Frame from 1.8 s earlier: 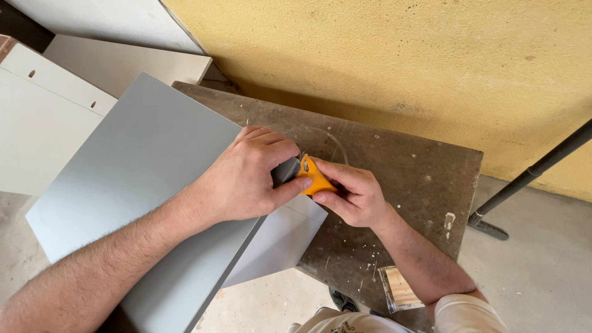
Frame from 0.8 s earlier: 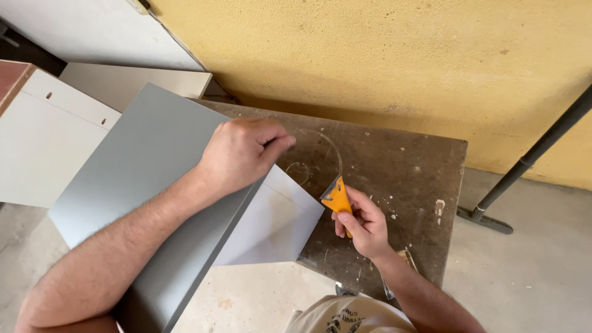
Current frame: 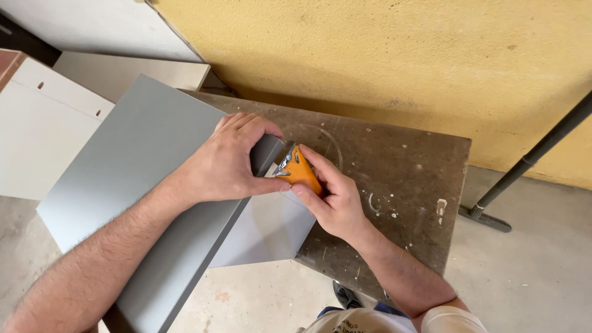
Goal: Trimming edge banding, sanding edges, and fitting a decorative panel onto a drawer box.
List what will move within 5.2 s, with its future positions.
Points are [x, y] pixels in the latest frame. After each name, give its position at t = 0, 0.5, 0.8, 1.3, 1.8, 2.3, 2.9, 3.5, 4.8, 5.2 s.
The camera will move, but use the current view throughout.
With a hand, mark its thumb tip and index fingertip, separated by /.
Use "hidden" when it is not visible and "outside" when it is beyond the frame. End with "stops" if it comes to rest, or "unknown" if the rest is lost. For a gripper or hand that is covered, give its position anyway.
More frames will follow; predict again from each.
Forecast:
orange scraper: [302, 174] [295, 169] [295, 167] [294, 165] [295, 166] [295, 166] [295, 164] [330, 160] [296, 171] [295, 168]
gray laminated panel: [155, 194] [156, 179] [155, 177] [154, 177] [154, 176] [152, 179] [152, 179] [152, 183] [152, 179] [150, 176]
left hand: [288, 191]/[281, 140] [277, 183]/[278, 139] [276, 180]/[276, 139] [276, 179]/[277, 139] [277, 179]/[277, 140] [275, 178]/[276, 140] [278, 178]/[277, 140] [279, 173]/[280, 142] [279, 183]/[283, 144] [278, 181]/[284, 142]
right hand: [296, 188]/[303, 146] [289, 183]/[295, 140] [288, 179]/[295, 136] [290, 177]/[295, 135] [289, 178]/[295, 137] [288, 177]/[292, 136] [287, 176]/[290, 134] [319, 176]/[331, 134] [284, 185]/[296, 146] [284, 184]/[295, 145]

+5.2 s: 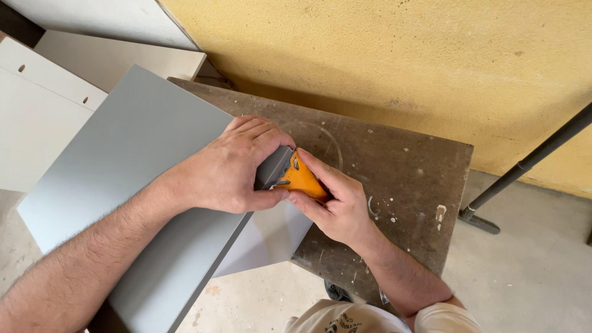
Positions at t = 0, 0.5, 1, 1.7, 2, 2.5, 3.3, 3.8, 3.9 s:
orange scraper: [304, 179] [306, 182] [303, 182] [304, 179] [305, 179] [334, 194] [308, 186] stops
left hand: [286, 195]/[294, 153] [286, 194]/[293, 154] [284, 192]/[293, 155] [283, 191]/[291, 153] [283, 190]/[292, 153] [292, 142]/[291, 144] [289, 198]/[292, 152] [294, 195]/[290, 155] [293, 195]/[291, 158]
right hand: [291, 196]/[305, 155] [291, 198]/[304, 155] [291, 197]/[303, 155] [290, 195]/[302, 152] [291, 196]/[303, 152] [321, 207]/[335, 163] [293, 201]/[303, 155] [298, 197]/[309, 152] [299, 196]/[309, 150]

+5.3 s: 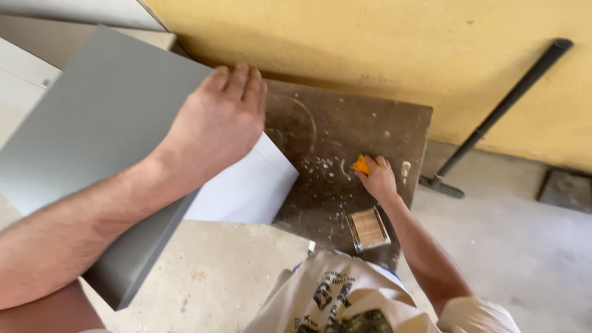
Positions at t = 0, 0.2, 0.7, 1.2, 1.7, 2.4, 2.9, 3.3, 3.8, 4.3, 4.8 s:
wooden sanding block with sandpaper: [368, 228] [368, 228] [368, 220] [321, 146] [314, 145] [286, 111] [269, 100] [263, 120] [272, 87] [270, 125] [348, 199]
gray laminated panel: [120, 134] [128, 137] [104, 143] [104, 136] [113, 128] [107, 115] [103, 117] [103, 120] [107, 120] [107, 120] [119, 120]
left hand: [252, 107]/[257, 88] [241, 118]/[256, 88] [244, 63]/[231, 69] [245, 94]/[246, 85] [242, 108]/[249, 86] [226, 40]/[247, 40] [224, 37]/[245, 40] [226, 38]/[246, 47] [227, 43]/[244, 44] [225, 42]/[243, 44] [253, 83]/[253, 96]
right hand: [357, 174]/[367, 156] [357, 180]/[368, 160] [357, 233]/[357, 212] [304, 158]/[311, 126] [302, 149]/[311, 118] [273, 126]/[279, 87] [262, 119]/[263, 78] [261, 135]/[259, 97] [262, 115]/[267, 72] [273, 148]/[273, 110] [353, 209]/[340, 195]

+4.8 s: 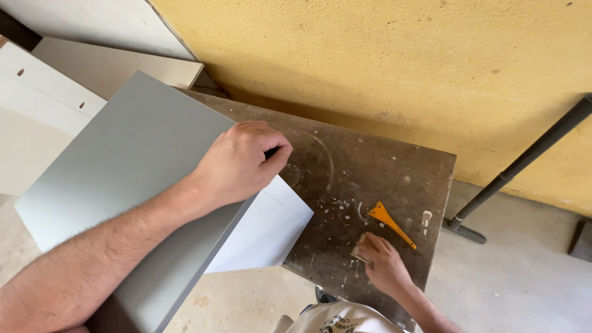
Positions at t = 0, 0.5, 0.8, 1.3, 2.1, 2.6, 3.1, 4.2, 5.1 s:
wooden sanding block with sandpaper: [364, 250] [377, 259] stops
gray laminated panel: [148, 185] [156, 181] [157, 176] [155, 175] [148, 181] [148, 183] [147, 184] [146, 186] [140, 188]
left hand: [280, 149]/[279, 161] [273, 122]/[274, 127] [272, 120]/[278, 121] [270, 118]/[277, 118] stops
right hand: [369, 262]/[356, 245] [315, 196]/[309, 190] [293, 164]/[288, 156] [297, 153]/[292, 152] [289, 160]/[294, 159] [289, 159]/[294, 158] [286, 158]/[292, 157] [287, 156]/[291, 156] [283, 158]/[279, 147]

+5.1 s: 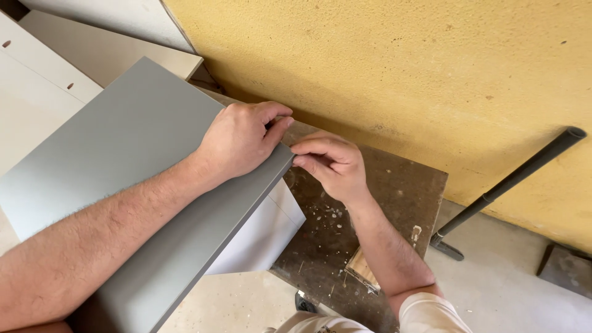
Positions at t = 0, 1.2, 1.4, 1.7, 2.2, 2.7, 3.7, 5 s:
gray laminated panel: [145, 176] [133, 186] [135, 188] [138, 185] [137, 202] [119, 229] outside [17, 307]
left hand: [285, 120]/[288, 117] [285, 116]/[287, 115] [286, 118]/[288, 117] [285, 118]/[289, 115] [302, 168]/[304, 120] [217, 270]/[218, 209] outside outside
right hand: [296, 159]/[294, 147] [328, 144]/[324, 151] [311, 156]/[305, 150] [308, 155]/[303, 143] [275, 300]/[273, 293] outside outside outside

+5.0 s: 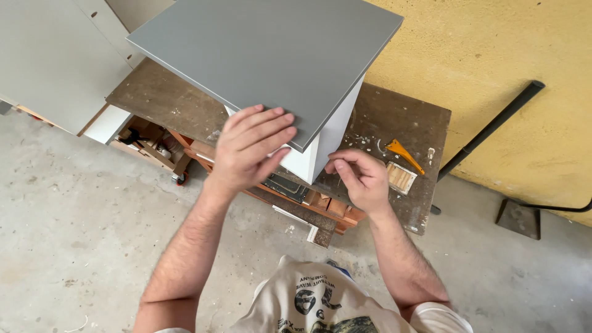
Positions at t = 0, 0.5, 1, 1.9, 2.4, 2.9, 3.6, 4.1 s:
gray laminated panel: [276, 48] [263, 46] [250, 40] [210, 25] [213, 20] [264, 44] [273, 54] [271, 53]
left hand: [293, 146]/[295, 129] [225, 121]/[225, 104] [253, 115]/[253, 91] [125, 44]/[120, 21] [96, 16]/[135, 5] outside outside [141, 22]/[157, 14]
right hand: [333, 162]/[327, 161] [283, 199]/[284, 196] [282, 144]/[280, 122] [292, 147]/[312, 127] [294, 152]/[320, 91] outside outside/[384, 9] outside

